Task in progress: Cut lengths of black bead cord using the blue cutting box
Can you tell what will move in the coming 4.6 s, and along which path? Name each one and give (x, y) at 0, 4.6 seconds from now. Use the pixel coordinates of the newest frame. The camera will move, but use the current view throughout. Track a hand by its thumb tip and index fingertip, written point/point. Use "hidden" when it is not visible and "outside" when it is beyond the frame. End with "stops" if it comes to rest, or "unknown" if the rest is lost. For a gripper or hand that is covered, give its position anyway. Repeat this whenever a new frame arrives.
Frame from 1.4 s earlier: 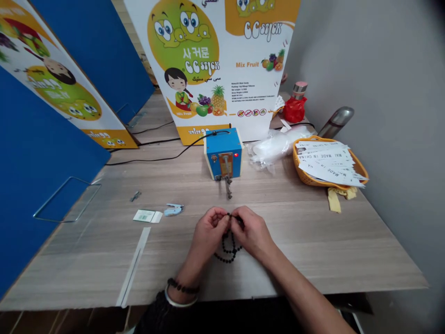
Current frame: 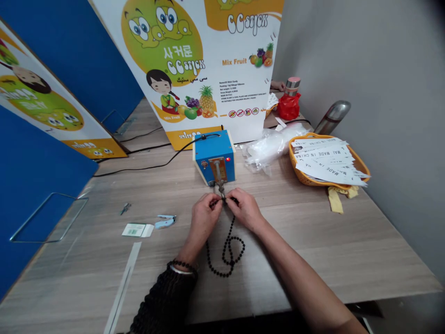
right hand: (229, 200)/(226, 202) outside

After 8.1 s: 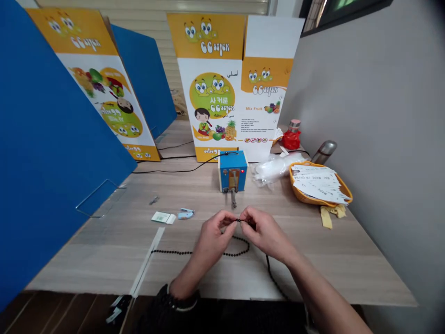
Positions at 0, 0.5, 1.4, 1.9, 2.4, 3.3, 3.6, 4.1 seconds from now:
black bead cord length: (236, 253) (236, 248) (238, 249) (213, 248) (233, 239) (236, 232) (240, 229) (240, 229)
left hand: (236, 224)/(237, 220) (238, 215)/(238, 215) (229, 202)/(230, 201) (246, 289)/(244, 283) (249, 326)/(251, 322) (223, 208)/(223, 209) (230, 201)/(230, 201) (233, 200)/(233, 200)
right hand: (245, 224)/(244, 225) (243, 213)/(243, 214) (244, 201)/(242, 202) (230, 259)/(229, 257) (195, 259)/(194, 261) (248, 202)/(249, 204) (241, 199)/(240, 202) (240, 200)/(239, 202)

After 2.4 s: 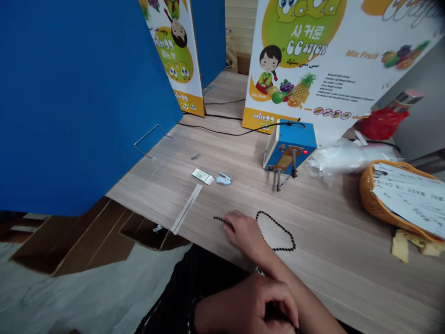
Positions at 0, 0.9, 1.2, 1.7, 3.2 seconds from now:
black bead cord length: (277, 225) (283, 220) (281, 215) (282, 214) (294, 234)
left hand: outside/(295, 332) (273, 189)/(272, 189) (276, 181)/(275, 181) (279, 181)/(278, 180) (268, 223)/(279, 214)
right hand: (227, 225)/(226, 225) (306, 191)/(303, 193) (291, 183)/(288, 185) (290, 183)/(286, 185) (310, 201)/(303, 198)

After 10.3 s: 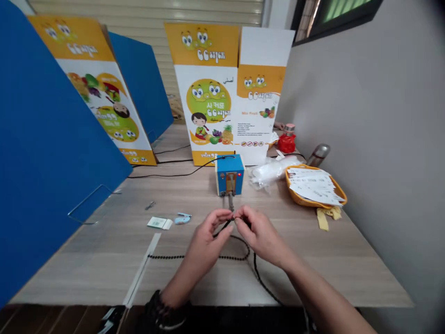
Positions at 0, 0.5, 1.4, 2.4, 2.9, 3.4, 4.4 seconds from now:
black bead cord length: (233, 257) (192, 233) (194, 233) (227, 254) (222, 255) (213, 249) (230, 232)
black bead supply cord: (264, 283) (265, 265) (267, 262) hidden hidden hidden (276, 234)
left hand: (230, 225)/(230, 214) (228, 214)/(231, 212) (226, 203)/(226, 204) unknown
right hand: (237, 220)/(235, 224) (238, 213)/(237, 213) (242, 203)/(240, 204) (190, 268)/(192, 270) (170, 268)/(172, 264) (181, 265)/(179, 263) (238, 203)/(236, 205)

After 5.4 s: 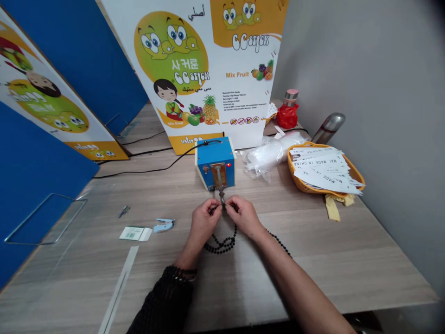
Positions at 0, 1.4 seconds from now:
black bead cord length: (222, 244) outside
left hand: (221, 207)/(220, 207) outside
right hand: (229, 206)/(226, 209) outside

